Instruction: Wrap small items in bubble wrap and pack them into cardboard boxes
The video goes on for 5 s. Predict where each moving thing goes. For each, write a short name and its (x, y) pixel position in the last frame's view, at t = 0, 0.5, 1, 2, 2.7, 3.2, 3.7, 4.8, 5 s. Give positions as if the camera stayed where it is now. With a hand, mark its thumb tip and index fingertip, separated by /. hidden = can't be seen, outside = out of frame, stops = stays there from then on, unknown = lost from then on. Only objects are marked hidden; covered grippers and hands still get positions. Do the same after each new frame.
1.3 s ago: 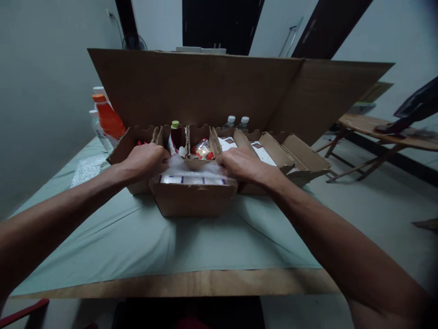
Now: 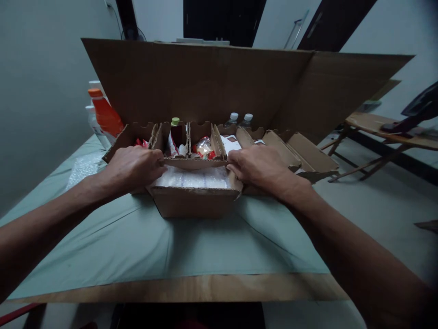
bubble wrap sheet: (195, 177) (196, 181) (196, 178) (84, 222) (63, 187) (97, 152) stops
cardboard box with white and purple cartons: (195, 192) (196, 190) (197, 193) (98, 233) (88, 193) (111, 166) (102, 166) stops
bubble wrap sheet: hidden hidden hidden hidden hidden hidden hidden (311, 165) (331, 152)
left hand: (165, 169)/(159, 171) (170, 171)/(171, 171) (176, 199)/(164, 177) (109, 269)/(63, 242) (97, 217)/(35, 224) (119, 195)/(92, 188) (131, 202)/(118, 192) (195, 213)/(195, 208) (200, 214)/(198, 209)
right hand: (228, 166)/(228, 168) (225, 175)/(220, 181) (218, 200)/(225, 174) (135, 223)/(137, 186) (127, 223)/(118, 215) (128, 223)/(119, 223) (166, 257)/(158, 254) (311, 155)/(314, 154) (354, 150)/(351, 141)

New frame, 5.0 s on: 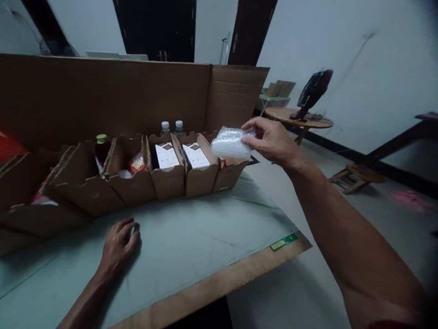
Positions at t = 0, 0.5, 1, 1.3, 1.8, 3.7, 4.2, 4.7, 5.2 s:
bubble wrap sheet: (231, 144) (107, 267) (80, 248) (67, 243) (78, 271) (109, 261) stops
bubble wrap sheet: hidden hidden hidden hidden hidden hidden (127, 246) (116, 274) (94, 285)
left hand: (138, 232)/(138, 226) (121, 246)/(131, 236) (96, 242)/(108, 227) (73, 246)/(95, 229) (72, 275)/(95, 259) (123, 275)/(129, 257) (106, 284)/(88, 252) (104, 282)/(106, 244) (96, 270)/(105, 249)
right hand: (241, 140)/(239, 133) (133, 273)/(131, 258) (112, 250)/(114, 233) (106, 237)/(114, 225) (127, 252)/(122, 247) (173, 138)/(177, 144) (141, 231)/(146, 228) (123, 271)/(125, 255) (103, 257)/(101, 265)

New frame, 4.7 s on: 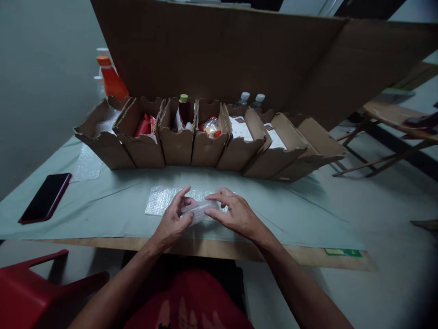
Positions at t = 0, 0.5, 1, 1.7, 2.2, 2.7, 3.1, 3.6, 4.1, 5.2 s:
bubble wrap sheet: (199, 211) (193, 211) (214, 200) (204, 199) (195, 196) (195, 196) (195, 196) (195, 196) (195, 196) hidden
bubble wrap sheet: hidden hidden hidden hidden hidden (259, 125) (210, 210) (194, 233) (175, 226) (195, 210)
left hand: (194, 213)/(190, 188) (193, 202)/(191, 191) (176, 195)/(178, 186) (175, 189)/(174, 176) (195, 207)/(202, 203) (196, 205)/(200, 197) (191, 196)/(185, 180) (189, 225)/(188, 235) (133, 212)/(133, 209) (182, 205)/(187, 199)
right hand: (206, 211)/(205, 202) (205, 195)/(201, 200) (238, 182)/(238, 185) (239, 186)/(238, 186) (243, 145)/(237, 145) (266, 112)/(268, 122) (216, 201)/(218, 201) (234, 254)/(218, 214) (215, 242)/(216, 241) (219, 118)/(215, 122)

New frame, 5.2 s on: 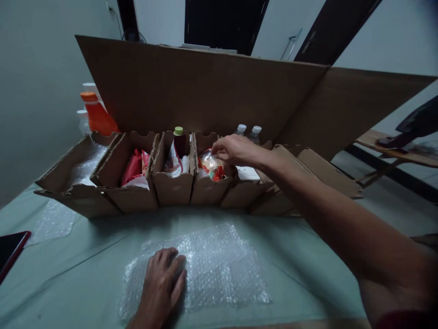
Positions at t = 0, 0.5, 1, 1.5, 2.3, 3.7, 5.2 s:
bubble wrap sheet: (203, 173) (202, 167) (227, 231) (193, 303) (187, 263) (190, 263) hidden
bubble wrap sheet: (185, 164) (185, 164) (185, 164) (185, 164) (185, 164) (185, 153) (202, 283)
left hand: (178, 269)/(185, 259) (177, 267)/(185, 257) (191, 296)/(173, 259) (180, 321)/(183, 282) (158, 279)/(157, 261) (200, 277)/(200, 250) (132, 313)/(133, 306)
right hand: (219, 156)/(214, 159) (204, 173)/(201, 172) (248, 217)/(243, 213) (223, 260)/(211, 243) (218, 256)/(221, 251) (186, 137)/(189, 142) (262, 277)/(270, 290)

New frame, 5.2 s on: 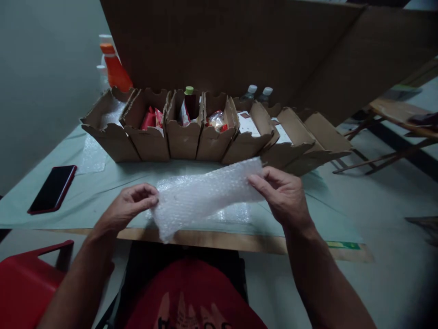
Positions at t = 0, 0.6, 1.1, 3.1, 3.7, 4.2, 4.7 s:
bubble wrap sheet: (113, 112) (113, 112) (113, 112) hidden (196, 194) (190, 199) (197, 196)
bubble wrap sheet: (155, 130) (155, 130) hidden (181, 200) hidden hidden hidden
left hand: (161, 199)/(160, 200) (181, 195)/(187, 192) (185, 196)/(189, 196) unknown
right hand: (247, 177)/(252, 188) (227, 163)/(224, 160) unknown

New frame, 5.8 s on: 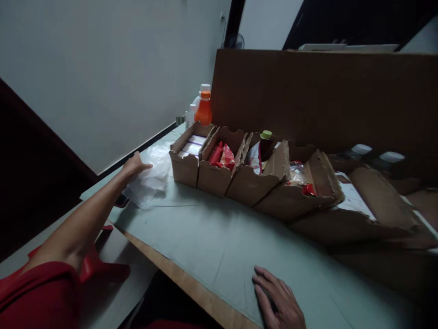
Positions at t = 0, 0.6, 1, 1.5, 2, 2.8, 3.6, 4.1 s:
cardboard box with red snack packets: outside outside outside outside outside outside (375, 296) (399, 288)
left hand: (156, 163)/(146, 161) (216, 178)/(225, 168) (218, 175)/(223, 175) (219, 201)/(230, 180) (226, 260)/(237, 254) (296, 314)/(307, 293) (308, 281)/(315, 277) unknown
right hand: (259, 285)/(252, 276) (280, 202)/(278, 182) (264, 187)/(257, 184) (300, 226)/(286, 214) outside unknown

